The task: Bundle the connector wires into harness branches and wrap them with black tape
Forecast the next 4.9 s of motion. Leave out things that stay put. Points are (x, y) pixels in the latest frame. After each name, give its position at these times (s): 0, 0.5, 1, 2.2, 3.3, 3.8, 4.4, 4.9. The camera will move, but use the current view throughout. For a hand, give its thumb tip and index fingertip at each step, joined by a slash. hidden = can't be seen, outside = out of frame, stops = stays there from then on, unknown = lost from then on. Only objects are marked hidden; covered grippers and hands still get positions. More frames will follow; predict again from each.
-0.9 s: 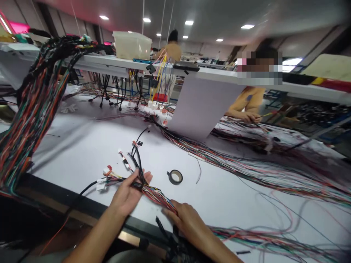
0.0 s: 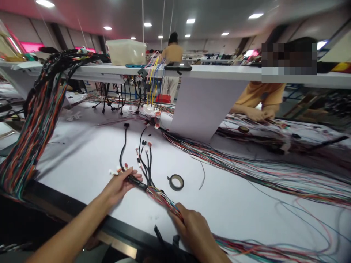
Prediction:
multicolored wire harness with connectors: (157, 196) (167, 199) (172, 198) (183, 206) (179, 200) (179, 198) (171, 195) (171, 195)
left hand: (136, 168)/(140, 172) (152, 175)/(157, 172) (151, 176)/(154, 170) (150, 175)/(154, 168) (151, 173)/(158, 170) stops
right hand: (173, 209)/(175, 216) (182, 214)/(176, 211) (193, 206)/(189, 212) (238, 245)/(231, 242) unknown

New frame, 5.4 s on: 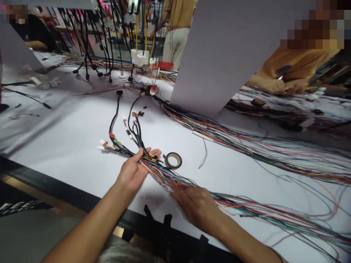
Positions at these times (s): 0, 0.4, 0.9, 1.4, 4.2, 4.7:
multicolored wire harness with connectors: (163, 175) (165, 184) (173, 184) (171, 180) (171, 183) (174, 183)
right hand: (179, 195)/(176, 202) (180, 204)/(173, 204) (231, 221)/(217, 212) (210, 206)/(211, 210) (224, 231)/(215, 222) (220, 230)/(216, 213)

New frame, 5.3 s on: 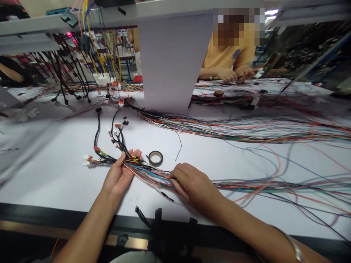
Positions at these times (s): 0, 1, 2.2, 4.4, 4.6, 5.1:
multicolored wire harness with connectors: (155, 175) (152, 172) (140, 168) (143, 178) (134, 170) (133, 164)
left hand: (126, 153)/(132, 150) (126, 153)/(132, 150) (125, 152)/(128, 150) (119, 151)/(118, 153) (116, 150)/(116, 152) (117, 148)/(122, 146)
right hand: (173, 179)/(173, 182) (163, 172)/(171, 181) (141, 165)/(148, 169) (155, 184)/(152, 167) (125, 180)/(132, 180) (128, 172)/(135, 177)

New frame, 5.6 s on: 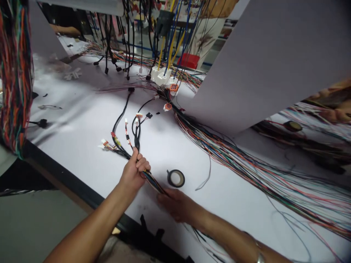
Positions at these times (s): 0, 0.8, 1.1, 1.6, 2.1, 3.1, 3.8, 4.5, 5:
multicolored wire harness with connectors: (156, 184) (150, 176) (150, 174) (147, 174) (146, 176) (153, 188) (154, 190) (170, 188) (172, 184)
left hand: (135, 146)/(139, 160) (136, 146)/(140, 159) (138, 147)/(141, 157) (138, 147)/(142, 157) (138, 146)/(141, 159) (134, 144)/(135, 158) (134, 145)/(131, 160) (134, 143)/(128, 155) (133, 141)/(130, 153)
right hand: (156, 195)/(161, 204) (157, 179)/(153, 180) (161, 177)/(158, 176) (154, 178)/(156, 181) (149, 174)/(162, 185) (165, 206)/(169, 215) (161, 199)/(163, 198) (300, 245)/outside (282, 248)/(279, 229)

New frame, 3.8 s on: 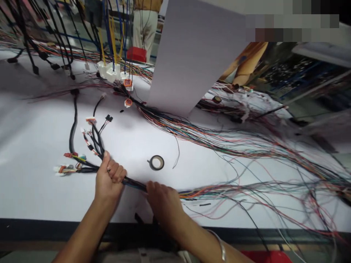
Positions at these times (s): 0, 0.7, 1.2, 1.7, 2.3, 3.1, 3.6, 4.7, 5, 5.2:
multicolored wire harness with connectors: (140, 186) (154, 177) (154, 174) (151, 173) (151, 173) (151, 173) (147, 174) (140, 171) (141, 174) (143, 174)
left hand: (106, 152)/(107, 169) (106, 150)/(103, 165) (104, 148)/(104, 162) (103, 147)/(105, 160) (102, 147)/(104, 159) (101, 148)/(106, 160) (103, 147)/(106, 159) (102, 149)/(104, 159) stops
right hand: (149, 191)/(151, 189) (235, 173)/(246, 186) (228, 181)/(225, 170) (214, 201)/(202, 190) (165, 185)/(164, 195) (175, 180)/(169, 180) (159, 178)/(158, 180) (158, 177)/(164, 179) (157, 182)/(166, 189) (160, 181)/(164, 188)

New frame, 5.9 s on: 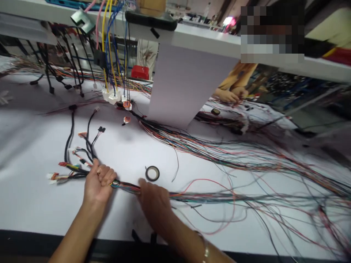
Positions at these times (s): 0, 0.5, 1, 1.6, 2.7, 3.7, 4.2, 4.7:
multicolored wire harness with connectors: (134, 189) (149, 188) (150, 188) (151, 190) (133, 186) (122, 195) (113, 211) (110, 205)
left hand: (100, 160)/(97, 173) (102, 161)/(101, 174) (102, 161)/(103, 175) (97, 162)/(101, 179) (95, 158)/(100, 176) (90, 161)/(98, 179) (89, 169)/(104, 184) (96, 179)/(108, 181)
right hand: (141, 189)/(139, 182) (223, 184)/(235, 195) (242, 186)/(251, 195) (245, 188)/(243, 187) (136, 196)/(135, 197) (122, 202)/(117, 184) (94, 166)/(101, 172) (88, 155)/(98, 165)

